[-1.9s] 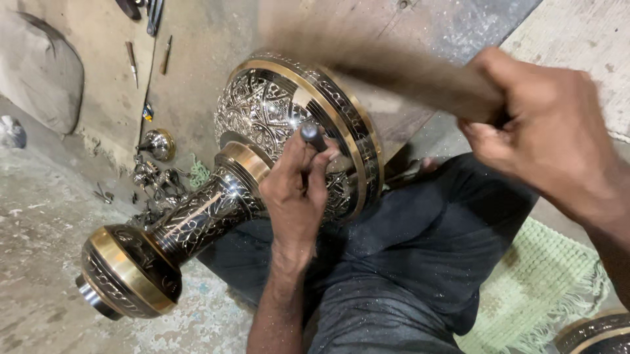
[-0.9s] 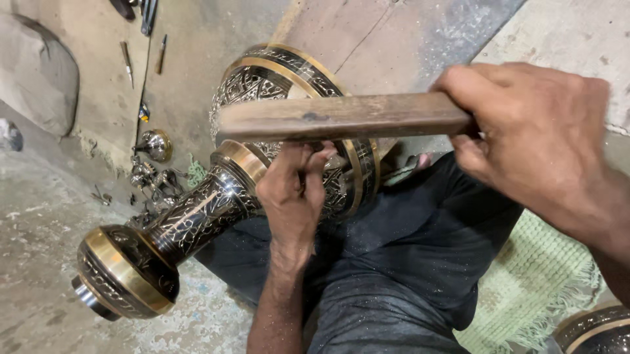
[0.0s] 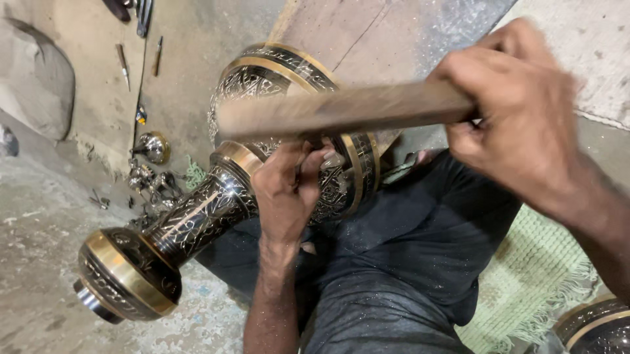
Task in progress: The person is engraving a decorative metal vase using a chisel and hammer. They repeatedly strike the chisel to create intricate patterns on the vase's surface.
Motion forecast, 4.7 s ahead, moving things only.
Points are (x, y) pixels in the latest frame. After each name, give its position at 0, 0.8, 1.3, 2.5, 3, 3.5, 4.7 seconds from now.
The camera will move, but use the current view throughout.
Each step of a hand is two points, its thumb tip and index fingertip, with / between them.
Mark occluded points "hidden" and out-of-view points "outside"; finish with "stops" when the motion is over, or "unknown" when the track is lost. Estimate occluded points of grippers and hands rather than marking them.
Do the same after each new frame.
flat wooden mallet stick: (349, 110) (352, 117) (382, 113) (483, 94) (387, 31) (385, 23) (395, 71)
dark metal chisel: hidden (321, 149) (324, 143) (319, 100) (312, 112) (316, 113) (326, 115)
left hand: (318, 147)/(308, 121) (318, 153)/(316, 156) (323, 160)/(322, 143) (328, 118)/(306, 81) (323, 127)/(308, 95) (325, 131)/(312, 106) (327, 126)/(321, 98)
right hand: (454, 97)/(441, 83) (453, 110)/(442, 95) (467, 124)/(458, 98) (504, 146)/(516, 119) (448, 67)/(448, 45) (480, 54)/(459, 45) (499, 52)/(475, 40)

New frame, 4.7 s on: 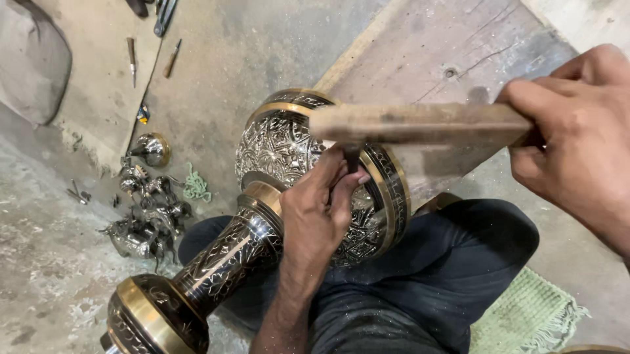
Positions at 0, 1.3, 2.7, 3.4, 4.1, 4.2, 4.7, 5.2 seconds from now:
flat wooden mallet stick: (423, 125) (435, 108) (418, 108) (452, 145) (511, 100) (464, 135) (477, 132) (481, 149)
dark metal chisel: (351, 157) (353, 146) (352, 147) (371, 154) (372, 152) (373, 153) (376, 151) (232, 229)
left hand: (351, 168)/(350, 140) (358, 163)/(350, 126) (354, 168)/(347, 135) (369, 173)/(372, 135) (369, 172)/(371, 137) (367, 172)/(369, 137) (368, 172)/(375, 141) (270, 227)/(249, 215)
right hand: (525, 130)/(507, 117) (522, 127)/(518, 112) (512, 137)/(501, 119) (524, 180)/(523, 155) (512, 151)/(526, 143) (521, 151)/(524, 138) (534, 169)/(528, 142) (479, 206)/(485, 179)

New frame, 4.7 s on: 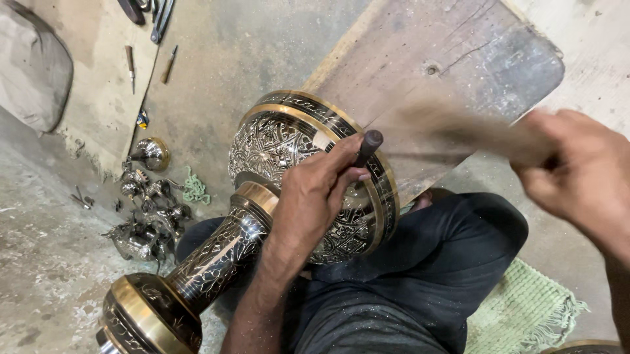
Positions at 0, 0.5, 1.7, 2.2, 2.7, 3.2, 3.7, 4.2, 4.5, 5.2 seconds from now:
engraved black and brass vase: (255, 201) (255, 201) (266, 216) (267, 212) (269, 207) (269, 199) (259, 200) stops
flat wooden mallet stick: (468, 128) (474, 144) (399, 219) (383, 226) (415, 206) (396, 218) (450, 212) (488, 87) (455, 84) (424, 79)
dark metal chisel: (367, 148) (224, 227) (89, 240) (76, 244) (68, 249) (61, 256) (227, 195) (328, 102) (339, 118) (345, 131)
left hand: (360, 170)/(365, 139) (261, 225)/(240, 213) (122, 219)/(92, 227) (112, 219)/(78, 229) (101, 225)/(69, 238) (92, 231)/(64, 245) (262, 202)/(241, 187) (340, 120)/(325, 86) (341, 137)/(333, 101) (349, 149)/(339, 118)
right hand: (525, 163)/(518, 136) (474, 201)/(479, 174) (392, 189)/(370, 189) (369, 209)/(358, 204) (386, 190)/(386, 185) (371, 202)/(360, 195) (404, 214)/(411, 190) (500, 151)/(522, 134) (512, 123)/(514, 89) (499, 97)/(490, 87)

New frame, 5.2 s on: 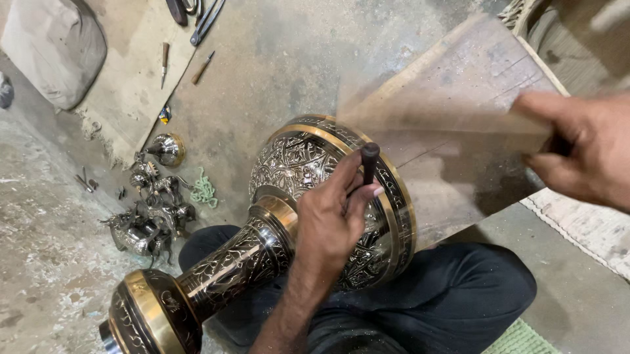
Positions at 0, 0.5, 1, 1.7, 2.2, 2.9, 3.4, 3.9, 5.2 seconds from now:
flat wooden mallet stick: (448, 123) (450, 136) (490, 106) (493, 106) (459, 143) (451, 108) (439, 133) (527, 98) (468, 161)
dark metal chisel: (369, 163) (371, 164) (375, 163) (377, 167) (365, 176) (361, 174) (365, 176) (368, 179) (370, 181)
left hand: (370, 181)/(366, 149) (374, 179)/(371, 145) (375, 184)/(370, 152) (384, 185)/(377, 155) (374, 191)/(360, 156) (363, 192)/(355, 158) (366, 193)/(364, 159) (370, 196)/(364, 162) (370, 197)/(372, 168)
right hand: (519, 154)/(511, 142) (537, 170)/(523, 151) (532, 159)/(526, 143) (549, 153)/(541, 142) (527, 176)/(531, 161) (519, 150)/(517, 146) (529, 149)/(517, 140) (490, 156)/(503, 143) (552, 189)/(541, 167)

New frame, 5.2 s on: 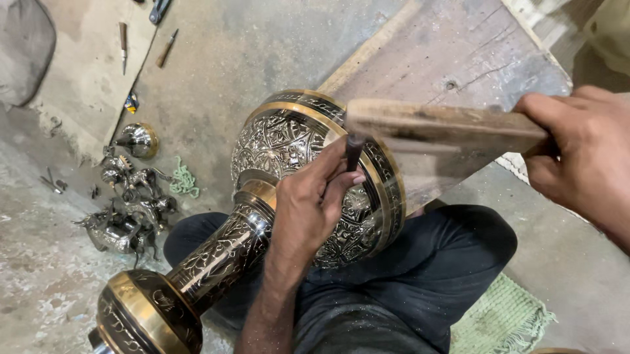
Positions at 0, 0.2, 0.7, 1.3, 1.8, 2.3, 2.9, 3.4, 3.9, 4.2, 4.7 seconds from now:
flat wooden mallet stick: (448, 126) (455, 125) (505, 104) (535, 96) (478, 136) (463, 160) (433, 149) (447, 120) (451, 131) (425, 135) (372, 161)
dark metal chisel: (353, 152) (372, 146) (377, 144) (381, 142) (368, 137) (369, 165) (349, 163) (346, 162) (333, 173) (329, 182) (321, 182)
left hand: (355, 169)/(355, 139) (374, 167)/(376, 131) (376, 169)/(378, 131) (377, 169)/(381, 131) (365, 159)/(371, 127) (366, 183)/(364, 148) (355, 173)/(347, 142) (348, 175)/(347, 149) (338, 182)/(336, 157) (335, 186)/(335, 169) (324, 190)/(325, 191)
right hand: (528, 146)/(517, 124) (525, 163)/(526, 141) (498, 165)/(505, 140) (516, 151)/(526, 142) (556, 177)/(547, 157) (467, 225)/(474, 198) (499, 177)/(502, 165) (509, 187)/(509, 165) (503, 179)/(507, 160) (494, 174)/(499, 159) (484, 189)/(481, 165)

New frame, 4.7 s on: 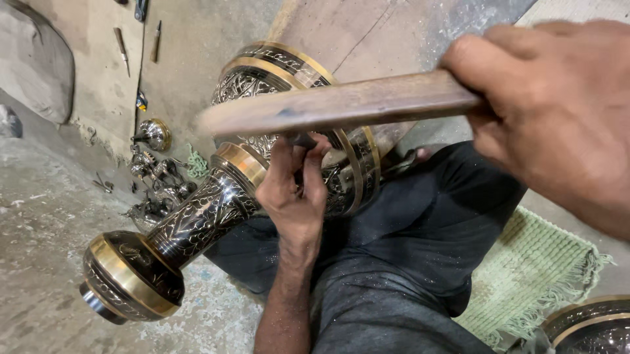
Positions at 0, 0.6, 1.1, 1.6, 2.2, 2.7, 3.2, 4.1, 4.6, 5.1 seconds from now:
flat wooden mallet stick: (343, 106) (333, 118) (349, 115) (346, 103) (344, 122) (366, 65) (356, 123) (424, 136) (355, 116) (390, 148)
dark metal chisel: (304, 141) (309, 142) (313, 143) (314, 135) (319, 135) (323, 135) (325, 145) (306, 147) (301, 144) (308, 148)
left hand: (309, 148)/(309, 149) (309, 143)/(312, 141) (315, 144)/(307, 126) (316, 145)/(318, 129) (321, 147)/(323, 134) (320, 154)/(319, 140) (317, 151)/(318, 150) (320, 151)/(312, 131) (303, 155)/(306, 140) (311, 152)/(309, 129)
right hand: (473, 113)/(462, 84) (456, 96)/(448, 78) (468, 111)/(459, 85) (470, 119)/(465, 102) (465, 124)/(455, 104) (468, 114)/(458, 103) (459, 120)/(462, 124) (458, 201)/(472, 177) (462, 176)/(455, 154) (463, 172)/(455, 162)

